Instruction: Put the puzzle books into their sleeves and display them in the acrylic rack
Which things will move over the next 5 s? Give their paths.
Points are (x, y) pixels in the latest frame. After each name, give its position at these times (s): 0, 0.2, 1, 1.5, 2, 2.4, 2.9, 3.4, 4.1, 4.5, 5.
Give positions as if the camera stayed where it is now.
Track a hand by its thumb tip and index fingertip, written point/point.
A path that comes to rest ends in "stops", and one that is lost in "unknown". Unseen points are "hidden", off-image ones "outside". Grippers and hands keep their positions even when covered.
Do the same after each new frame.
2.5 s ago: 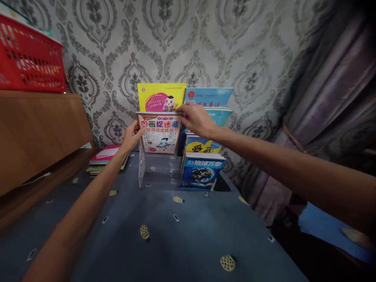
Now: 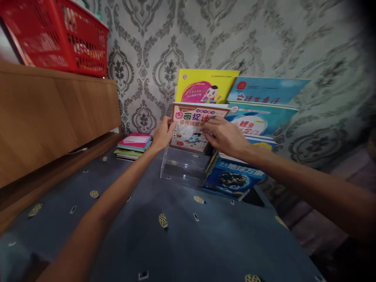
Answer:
right hand: (204, 131)/(200, 133) (202, 138)/(198, 141) (174, 210)/(167, 212) (174, 210)/(168, 213) (174, 212)/(169, 209) (174, 211)/(169, 208) (178, 213)/(174, 209) (176, 212)/(172, 208) (175, 210)/(170, 210) stops

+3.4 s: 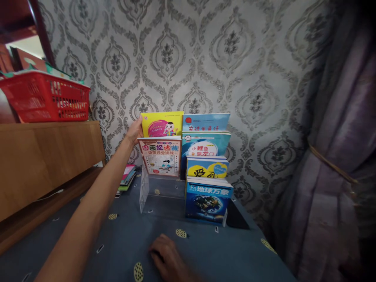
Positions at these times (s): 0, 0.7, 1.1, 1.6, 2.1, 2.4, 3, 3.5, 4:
pink puzzle book with fox and tiger cover: (128, 172) (128, 172) (128, 172) (128, 172) (115, 175) (115, 176) (116, 173) (115, 176) (108, 195)
left hand: (143, 113)/(151, 115) (141, 122)/(142, 118) (130, 154)/(132, 158) (109, 185)/(112, 180) (115, 186)/(121, 177) (112, 186)/(119, 180) (111, 175)/(111, 176) (111, 181)/(109, 181) (117, 204)/(117, 204)

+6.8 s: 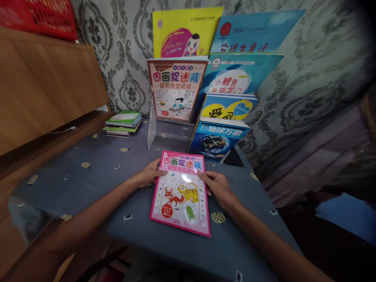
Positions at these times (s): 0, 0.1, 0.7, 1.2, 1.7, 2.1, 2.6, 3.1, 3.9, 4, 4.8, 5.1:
left hand: (170, 173)/(169, 163) (171, 175)/(168, 163) (169, 174)/(171, 166) (168, 175)/(171, 168) (168, 172)/(170, 170) (166, 171)/(171, 169) (166, 171)/(170, 168) (166, 171)/(171, 168) (172, 180)/(178, 174) (181, 192)/(187, 184) (186, 208)/(193, 204) (171, 192)/(176, 184)

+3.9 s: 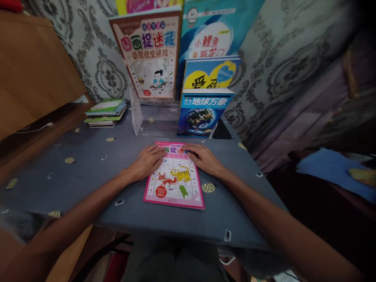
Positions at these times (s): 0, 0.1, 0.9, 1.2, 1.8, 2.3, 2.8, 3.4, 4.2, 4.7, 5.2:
left hand: (162, 161)/(168, 155) (171, 171)/(177, 162) (177, 184)/(183, 180) (161, 172)/(166, 164) (159, 155)/(163, 150) (160, 154)/(164, 150) (160, 154)/(164, 151) (160, 154)/(165, 151) (183, 200)/(200, 204) (179, 200)/(186, 197) (147, 212)/(157, 202)
right hand: (189, 153)/(179, 150) (189, 154)/(179, 150) (186, 161)/(180, 153) (191, 197)/(184, 174) (164, 161)/(160, 152) (188, 156)/(183, 149) (181, 168)/(172, 163) (192, 151)/(188, 159) (193, 149)/(188, 153) (196, 194)/(188, 181) (158, 239)/(154, 211)

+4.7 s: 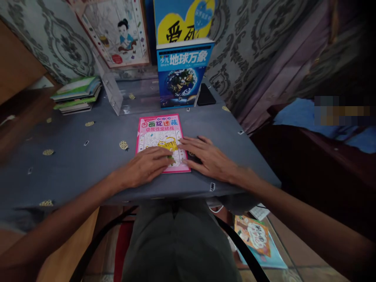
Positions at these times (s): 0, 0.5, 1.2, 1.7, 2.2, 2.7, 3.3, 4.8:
pink puzzle book with fox and tiger cover: (162, 143) (162, 143) (162, 143) (162, 143) (162, 143) (162, 143) (163, 141) (157, 134)
left hand: (166, 166)/(173, 163) (138, 183)/(147, 173) (141, 177)/(148, 173) (144, 149)/(145, 151) (147, 129)/(147, 128) (140, 116)/(135, 111) (146, 117)/(146, 113) (144, 113)/(147, 115)
right hand: (183, 159)/(175, 149) (152, 202)/(145, 181) (185, 183)/(176, 177) (171, 147)/(166, 144) (173, 125)/(169, 120) (172, 128)/(169, 119) (177, 113)/(176, 111) (177, 120)/(171, 120)

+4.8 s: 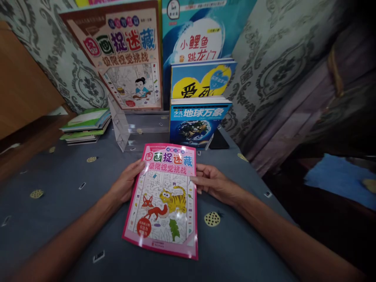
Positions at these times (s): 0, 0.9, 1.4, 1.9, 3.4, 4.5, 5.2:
pink puzzle book with fox and tiger cover: (165, 197) (169, 201) (157, 207) (159, 206) (150, 212) (152, 202) (154, 196)
left hand: (151, 164)/(153, 162) (153, 174)/(154, 163) (157, 187)/(160, 176) (176, 189)/(166, 185) (186, 192)/(177, 191) (166, 183)/(174, 171) (166, 181)/(174, 171)
right hand: (189, 179)/(181, 173) (187, 177)/(182, 164) (194, 168)/(194, 165) (194, 172)/(186, 159) (197, 167)/(188, 165) unknown

